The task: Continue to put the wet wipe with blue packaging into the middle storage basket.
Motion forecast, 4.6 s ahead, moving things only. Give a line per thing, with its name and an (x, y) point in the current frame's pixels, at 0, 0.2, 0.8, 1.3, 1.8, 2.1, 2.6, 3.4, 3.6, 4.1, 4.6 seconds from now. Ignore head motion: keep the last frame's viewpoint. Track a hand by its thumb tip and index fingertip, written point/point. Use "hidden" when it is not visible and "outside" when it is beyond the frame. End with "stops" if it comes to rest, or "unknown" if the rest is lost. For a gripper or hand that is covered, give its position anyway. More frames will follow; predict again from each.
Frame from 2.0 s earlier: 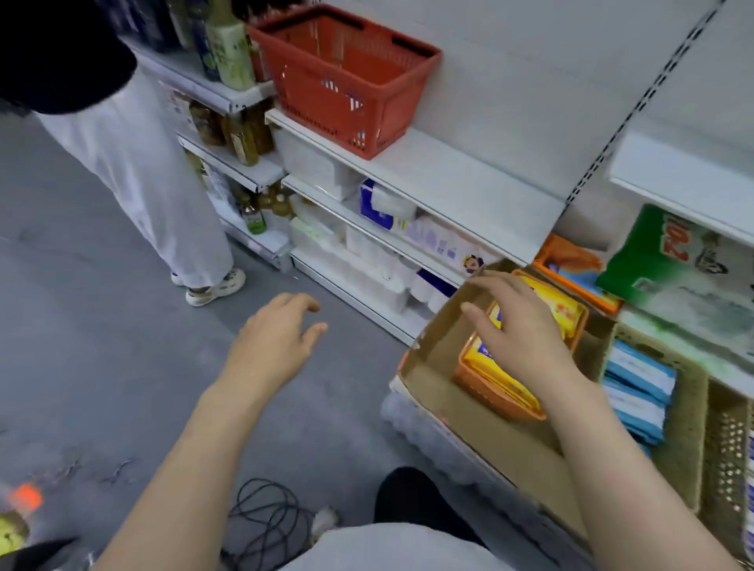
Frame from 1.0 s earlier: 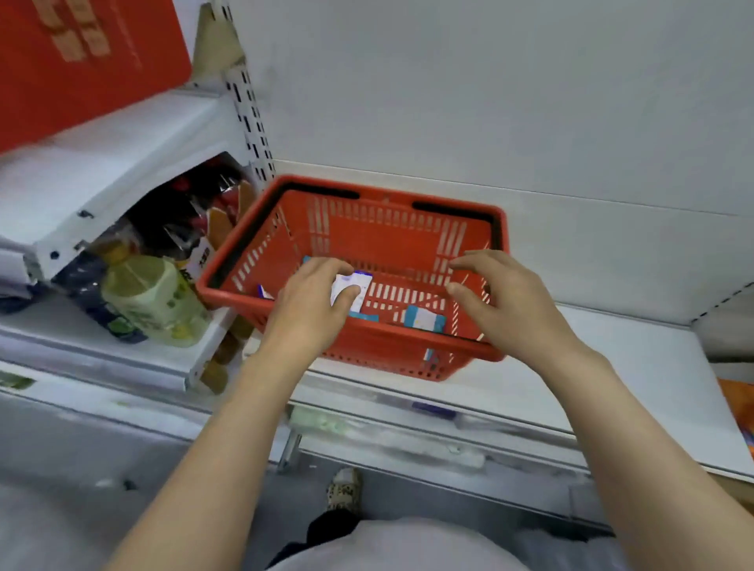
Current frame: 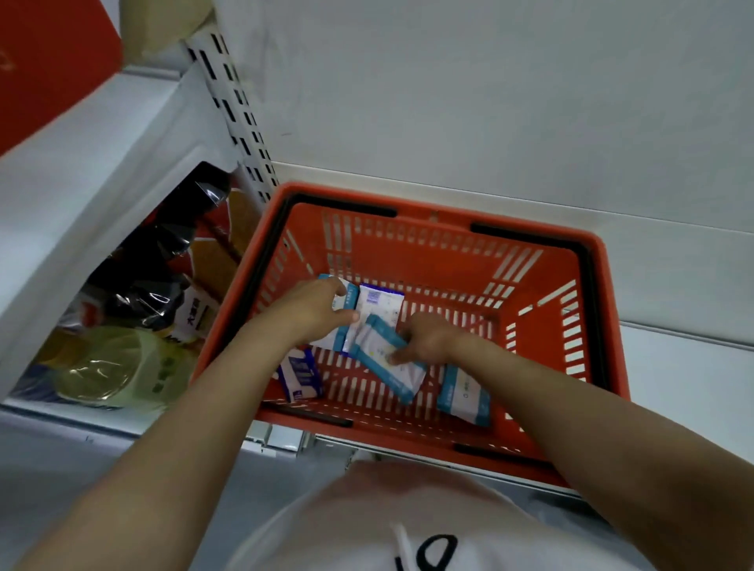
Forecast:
light blue and white wet wipe pack: (388, 357) (423, 321) (449, 326) (454, 315) (468, 290) (499, 319) outside outside outside outside outside
light blue and white wet wipe pack: (333, 312) (333, 314) (336, 324) (343, 347) (389, 287) (422, 293) (687, 548) outside outside outside outside
left hand: (359, 311)/(342, 286) (365, 299)/(335, 293) (350, 335)/(346, 284) (356, 338)/(339, 312) (386, 295)/(372, 290) (420, 306)/(413, 284) (624, 565)/(655, 501) outside outside outside outside
right hand: (387, 360)/(399, 352) (422, 321)/(430, 313) (448, 322)/(458, 318) (454, 313)/(466, 310) (462, 295)/(478, 287) (489, 328)/(516, 307) outside outside outside outside outside

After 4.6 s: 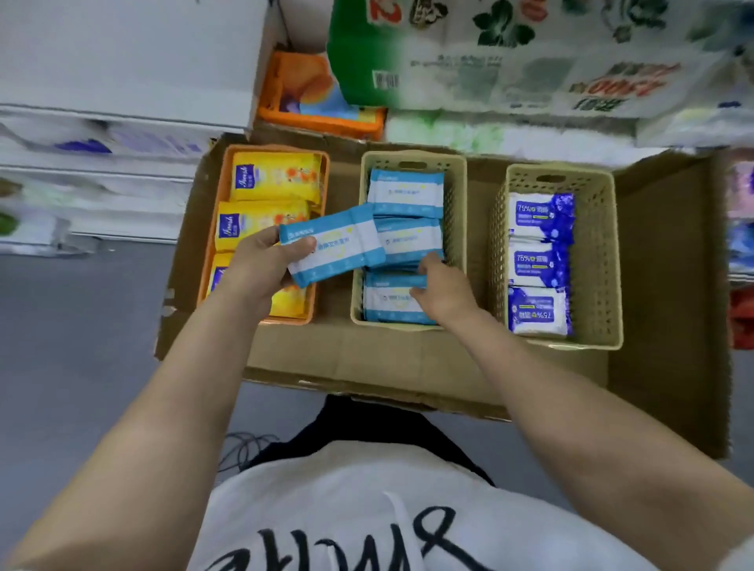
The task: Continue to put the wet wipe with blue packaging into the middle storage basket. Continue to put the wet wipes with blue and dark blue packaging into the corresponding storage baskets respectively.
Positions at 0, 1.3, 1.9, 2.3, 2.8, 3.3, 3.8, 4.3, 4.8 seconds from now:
light blue and white wet wipe pack: (333, 244) (402, 192) stops
left hand: (315, 240)/(304, 232) (366, 221)/(358, 191) (366, 223)/(360, 193) (366, 224)/(359, 193) (367, 222)/(358, 191) (354, 219)/(335, 197) (69, 245)/(58, 207) outside outside
right hand: (414, 288)/(421, 270) (405, 177)/(406, 165) (415, 178)/(427, 166) (392, 250)/(397, 196) (394, 258)/(397, 196) (394, 215)/(403, 185) (230, 199)/(238, 152) outside outside

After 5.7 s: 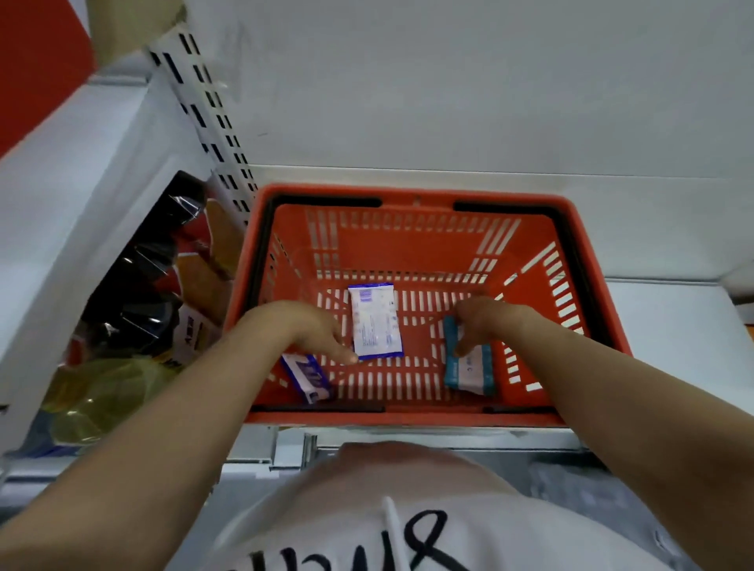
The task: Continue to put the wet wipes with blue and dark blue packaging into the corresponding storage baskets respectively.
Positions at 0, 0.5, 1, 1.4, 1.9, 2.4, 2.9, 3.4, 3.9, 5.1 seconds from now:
light blue and white wet wipe pack: (469, 356) (460, 363) (447, 294) (466, 296) (489, 274) (595, 321) outside outside outside outside
dark blue and white alcohol wipe pack: (306, 377) (314, 382) (366, 332) (390, 325) (433, 294) (497, 310) outside outside outside outside
dark blue and white alcohol wipe pack: (376, 321) (376, 321) (376, 321) (386, 320) (421, 293) (470, 305) outside outside outside outside
left hand: (356, 359)/(335, 344) (349, 374)/(317, 365) (379, 316)/(366, 307) (399, 311)/(344, 290) (432, 278)/(423, 274) (484, 285)/(478, 280) outside outside outside outside
right hand: (457, 356)/(455, 320) (456, 360)/(454, 331) (446, 289)/(461, 270) (472, 302)/(476, 287) (489, 275)/(497, 271) (581, 337)/(592, 317) outside outside outside outside

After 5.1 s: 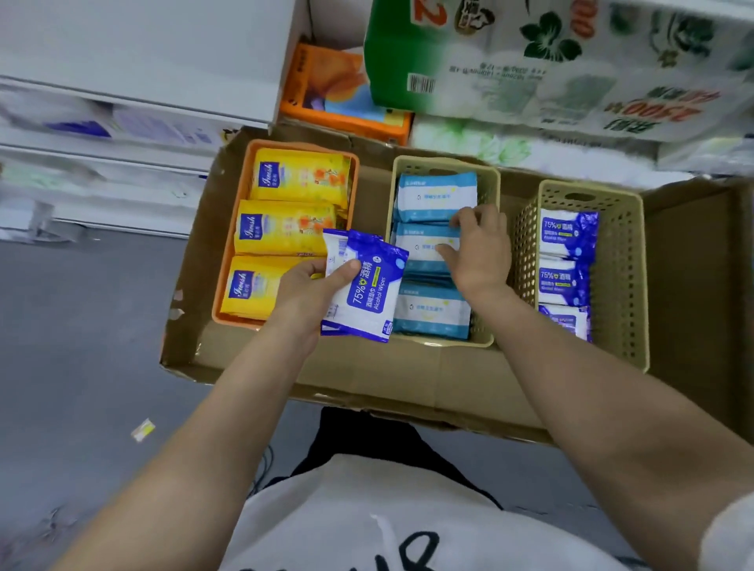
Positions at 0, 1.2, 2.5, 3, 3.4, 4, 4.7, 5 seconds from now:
light blue and white wet wipe pack: (429, 248) (450, 251) stops
dark blue and white alcohol wipe pack: (366, 286) (618, 253) (560, 281) (624, 291) stops
dark blue and white alcohol wipe pack: (351, 283) (574, 256) (529, 266) (593, 246) (589, 266) (608, 244) (565, 335) (565, 342)
left hand: (359, 260)/(338, 263) (596, 258)/(564, 243) (534, 262)/(516, 257) (611, 258)/(606, 237) (580, 245)/(571, 235) (565, 264)/(551, 263) (539, 273)/(527, 244) (536, 278)/(525, 249)
right hand: (443, 245)/(457, 226) (603, 254)/(629, 209) (570, 279)/(576, 250) (599, 223)/(585, 229) (607, 263)/(609, 238) (619, 246)/(614, 240) (569, 326)/(560, 309) (565, 335)/(561, 319)

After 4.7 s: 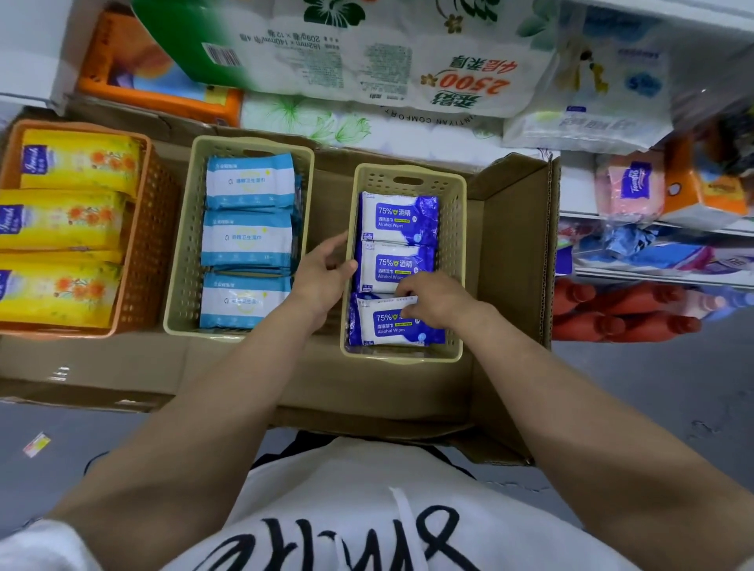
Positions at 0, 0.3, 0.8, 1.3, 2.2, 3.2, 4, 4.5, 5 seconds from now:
dark blue and white alcohol wipe pack: (398, 321) (397, 328) (366, 238) (328, 246) (325, 240) (330, 242) (401, 262) (393, 329) (387, 331)
dark blue and white alcohol wipe pack: (391, 318) (391, 318) (391, 318) (387, 330) (390, 280) (391, 325) (391, 325) hidden hidden
left hand: (355, 258)/(345, 227) (353, 262)/(344, 233) (362, 229)/(331, 203) (312, 242)/(289, 235) (308, 234)/(287, 229) (313, 235)/(292, 228) (364, 249)/(352, 240) (354, 263)/(344, 234) (353, 263)/(346, 234)
right hand: (400, 312)/(396, 294) (395, 321)/(396, 304) (403, 230)/(401, 239) (386, 333)/(386, 303) (398, 264)/(389, 229) (389, 281)/(401, 242) (404, 252)/(411, 238) (392, 317)/(391, 300) (389, 318)/(393, 304)

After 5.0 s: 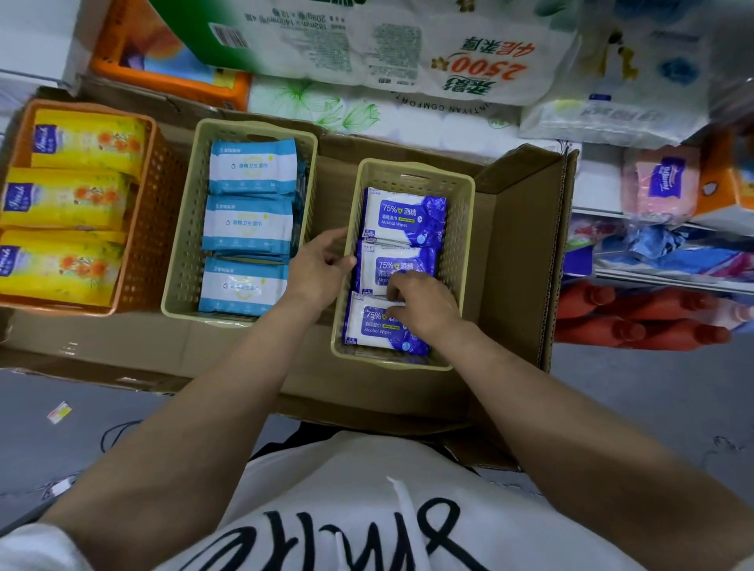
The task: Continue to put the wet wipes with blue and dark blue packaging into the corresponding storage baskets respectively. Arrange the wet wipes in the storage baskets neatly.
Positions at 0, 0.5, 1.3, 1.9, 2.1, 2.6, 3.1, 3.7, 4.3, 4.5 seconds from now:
left hand: (352, 254)/(346, 224) (359, 262)/(344, 221) (373, 275)/(392, 226) (376, 305)/(389, 260) (377, 314)/(389, 263) (374, 297)/(387, 250) (372, 318)/(388, 284) (352, 285)/(358, 244) (195, 213)/(184, 169) (194, 213)/(190, 164)
right hand: (387, 312)/(393, 297) (402, 278)/(406, 245) (417, 249)/(416, 211) (406, 286)/(411, 261) (404, 294)/(406, 266) (411, 264)/(410, 226) (399, 314)/(400, 260) (385, 293)/(400, 256) (301, 212)/(320, 203) (301, 218)/(316, 214)

